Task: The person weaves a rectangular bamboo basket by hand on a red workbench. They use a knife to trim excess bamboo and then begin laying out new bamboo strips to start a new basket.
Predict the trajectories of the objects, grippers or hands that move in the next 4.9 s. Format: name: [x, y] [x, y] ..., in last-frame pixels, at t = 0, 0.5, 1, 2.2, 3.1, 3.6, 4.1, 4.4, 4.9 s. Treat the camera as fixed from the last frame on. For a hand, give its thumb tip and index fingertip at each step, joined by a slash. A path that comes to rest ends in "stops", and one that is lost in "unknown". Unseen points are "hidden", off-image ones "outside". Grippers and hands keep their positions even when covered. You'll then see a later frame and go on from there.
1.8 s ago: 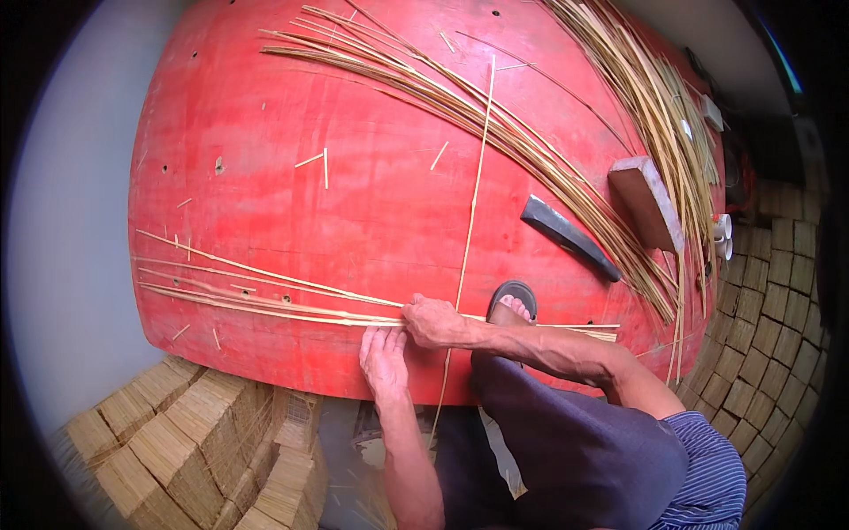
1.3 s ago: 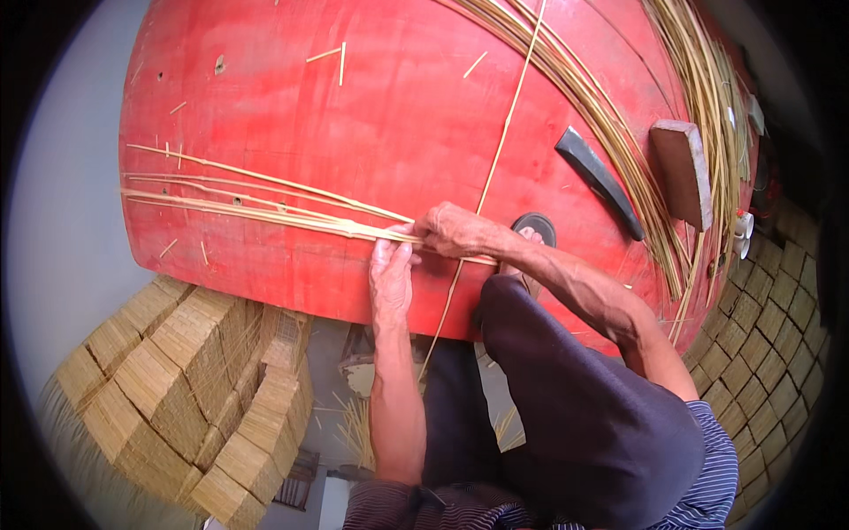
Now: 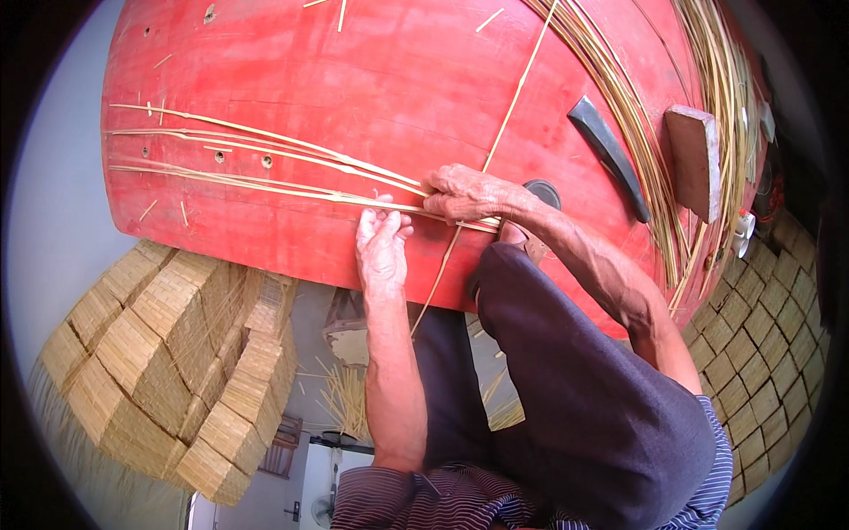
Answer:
long thin bamboo strip: hidden hidden hidden hidden hidden [607, 22] [451, 143] [431, 132] [435, 106]
long thin bamboo strip: [361, 203] [364, 206] [368, 205] [442, 186] [326, 216] [334, 224] [348, 220] [343, 204] [352, 169]
left hand: [393, 211]/[387, 197] [395, 203]/[390, 184] [386, 188]/[382, 181] [387, 202]/[386, 180] [276, 229]/[315, 182] [292, 204]/[323, 172] [325, 193]/[333, 172] [354, 225]/[354, 213] [376, 253]/[381, 241]
right hand: [433, 201]/[442, 203] [431, 204]/[434, 202] [439, 185]/[442, 189] [469, 146]/[472, 142] [641, 74]/[639, 80] [605, 7]/[608, 12] [421, 161]/[426, 152] [459, 66]/[462, 61] outside

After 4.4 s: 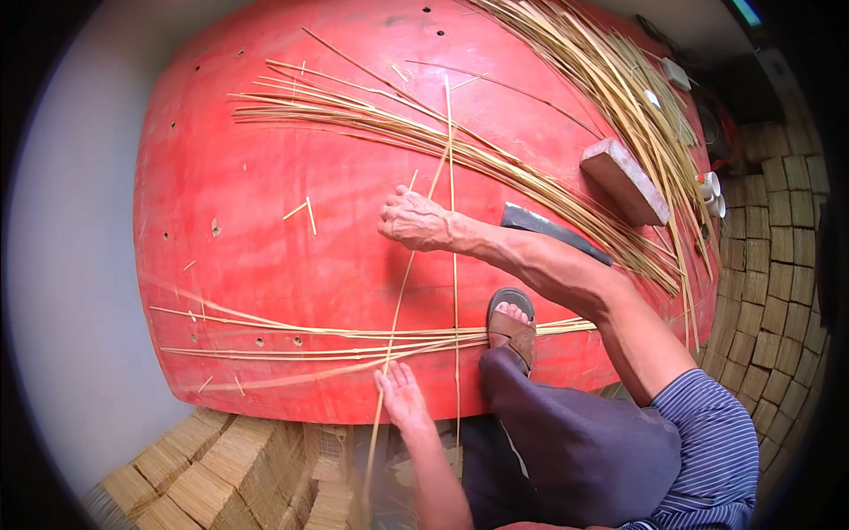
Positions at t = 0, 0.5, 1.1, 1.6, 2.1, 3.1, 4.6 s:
long thin bamboo strip: [402, 291] [398, 267] [406, 247] [368, 277] [377, 322] [424, 276] [424, 276]
long thin bamboo strip: [352, 331] [352, 331] [352, 331] [352, 331] [352, 331] [349, 344] [341, 346]
long thin bamboo strip: [348, 368] [345, 347] [345, 347] [345, 347] [345, 347] [345, 370] [330, 378]
left hand: [374, 377]/[372, 368] [400, 393]/[403, 383] [405, 390]/[406, 385] [402, 388]/[402, 381] [443, 372]/[431, 360] [378, 364]/[376, 356] [354, 357]/[345, 350]
right hand: [400, 234]/[400, 230] [408, 153]/[411, 137] [405, 132]/[405, 109] [394, 279]/[401, 273] [437, 310]/[442, 302] [407, 336]/[407, 334] [426, 266]/[419, 265]

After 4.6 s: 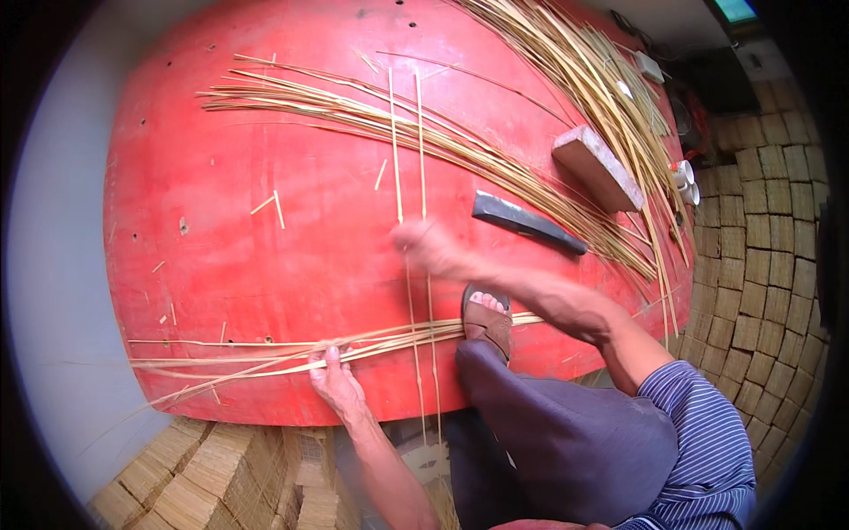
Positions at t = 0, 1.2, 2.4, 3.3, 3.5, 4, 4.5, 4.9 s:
long thin bamboo strip: hidden [483, 132] [476, 123] [480, 114] [470, 120] [485, 123] [406, 206] [316, 314]
long thin bamboo strip: [308, 368] [319, 359] [313, 365] [323, 362] [317, 369] [320, 366] [326, 370] [316, 364]
left hand: [333, 349]/[324, 343] [331, 347]/[326, 338] [328, 352]/[324, 343] [330, 351]/[326, 341] [324, 360]/[319, 350] [323, 357]/[324, 345] [273, 379]/[291, 347] [282, 380]/[281, 367]
right hand: [405, 253]/[398, 252] [504, 158]/[506, 168] [504, 146]/[501, 147] [499, 137]/[498, 142] [484, 142]/[484, 147] [507, 130]/[509, 132] [377, 212]/[376, 201] [351, 279]/[353, 272]

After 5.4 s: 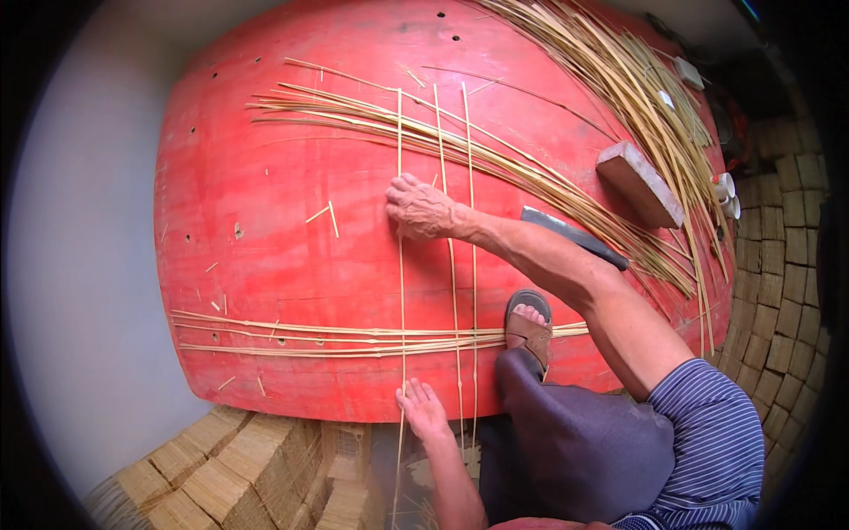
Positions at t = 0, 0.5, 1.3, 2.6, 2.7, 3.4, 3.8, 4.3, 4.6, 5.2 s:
long thin bamboo strip: [402, 285] [400, 278] [404, 302] [437, 338] [437, 338] [435, 302] stops
long thin bamboo strip: [371, 331] [371, 331] [371, 331] [371, 331] [371, 331] [371, 331] [378, 339] [384, 324] [390, 324] [396, 324]
long thin bamboo strip: [367, 355] [367, 355] [367, 355] [367, 355] [367, 355] [367, 355] [376, 368] [383, 356] [385, 357] [391, 360]
left hand: [396, 397]/[395, 387] [395, 400]/[403, 387] [410, 385]/[413, 380] [450, 370]/[436, 357] [451, 370]/[437, 356] [413, 357]/[406, 348] [411, 329]/[396, 323] [405, 324]/[394, 318] [408, 329]/[401, 320] [421, 361]/[424, 348]
right hand: [401, 227]/[399, 211] [392, 156]/[393, 128] [383, 201]/[389, 198] [435, 302]/[442, 295] [435, 302]/[441, 295] [441, 298]/[437, 291] [573, 311]/[576, 316] [569, 307]/[571, 305] [567, 319]/[568, 314] [499, 353]/[501, 352]

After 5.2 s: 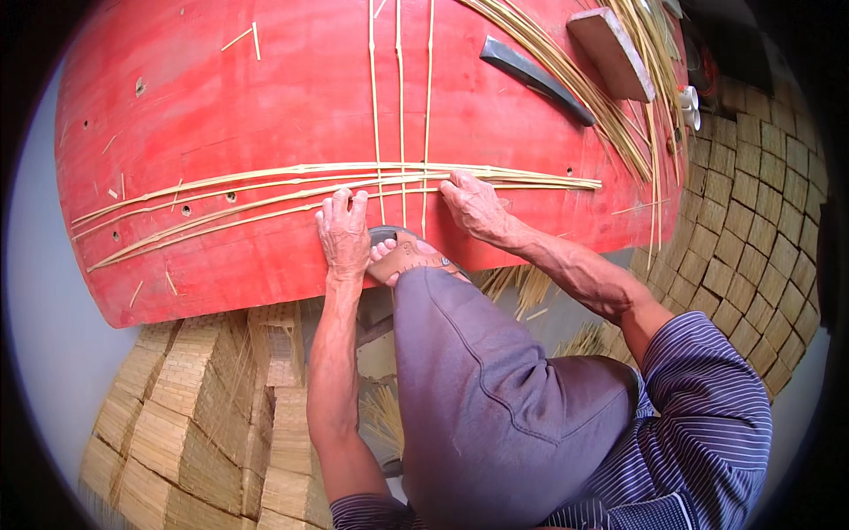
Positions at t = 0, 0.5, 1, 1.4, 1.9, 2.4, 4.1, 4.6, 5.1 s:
long thin bamboo strip: [325, 167] [325, 167] [325, 167] [325, 167] [325, 167] [325, 167] [330, 163] [341, 122] [344, 119]
long thin bamboo strip: [325, 204] [330, 224] stops
left hand: [359, 211]/[362, 194] [366, 227]/[369, 216] [367, 203]/[371, 181] [389, 200]/[395, 180] [388, 198]/[393, 181] [392, 200]/[395, 189] [356, 154]/[348, 145] [356, 120]/[346, 115] [356, 116]/[347, 112]
right hand: [453, 200]/[455, 198] [454, 216]/[455, 213] [444, 197]/[439, 179] [457, 204]/[453, 181] [453, 223]/[451, 189] [456, 224]/[453, 197] [454, 161]/[455, 150] [453, 123]/[461, 115] [451, 118]/[460, 111]

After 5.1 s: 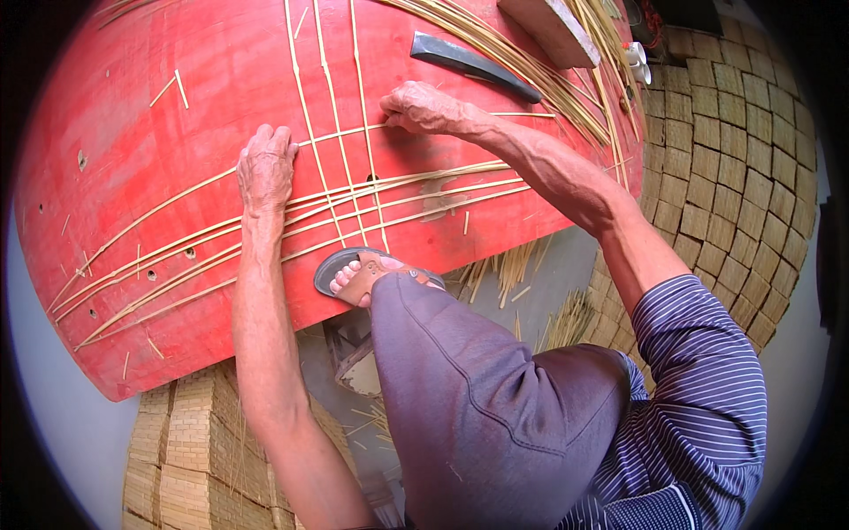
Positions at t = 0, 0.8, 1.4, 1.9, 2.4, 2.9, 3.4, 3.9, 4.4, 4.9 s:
long thin bamboo strip: [289, 203] [284, 198] [285, 174] stops
left hand: [292, 144]/[282, 142] [299, 192]/[295, 191] [312, 203]/[306, 197] [309, 202]/[303, 197] [311, 198]/[303, 197] [309, 191]/[305, 191] [307, 189]/[304, 189] [320, 227]/[316, 221] [322, 236]/[320, 229] [323, 238]/[324, 224]
right hand: [390, 124]/[398, 115] [404, 171]/[412, 170] [401, 178]/[407, 170] [398, 180]/[394, 172] [398, 179]/[399, 165] [397, 167]/[398, 164] [396, 165]/[397, 161] [404, 202]/[398, 181] [409, 202]/[395, 180] [400, 199]/[399, 181]

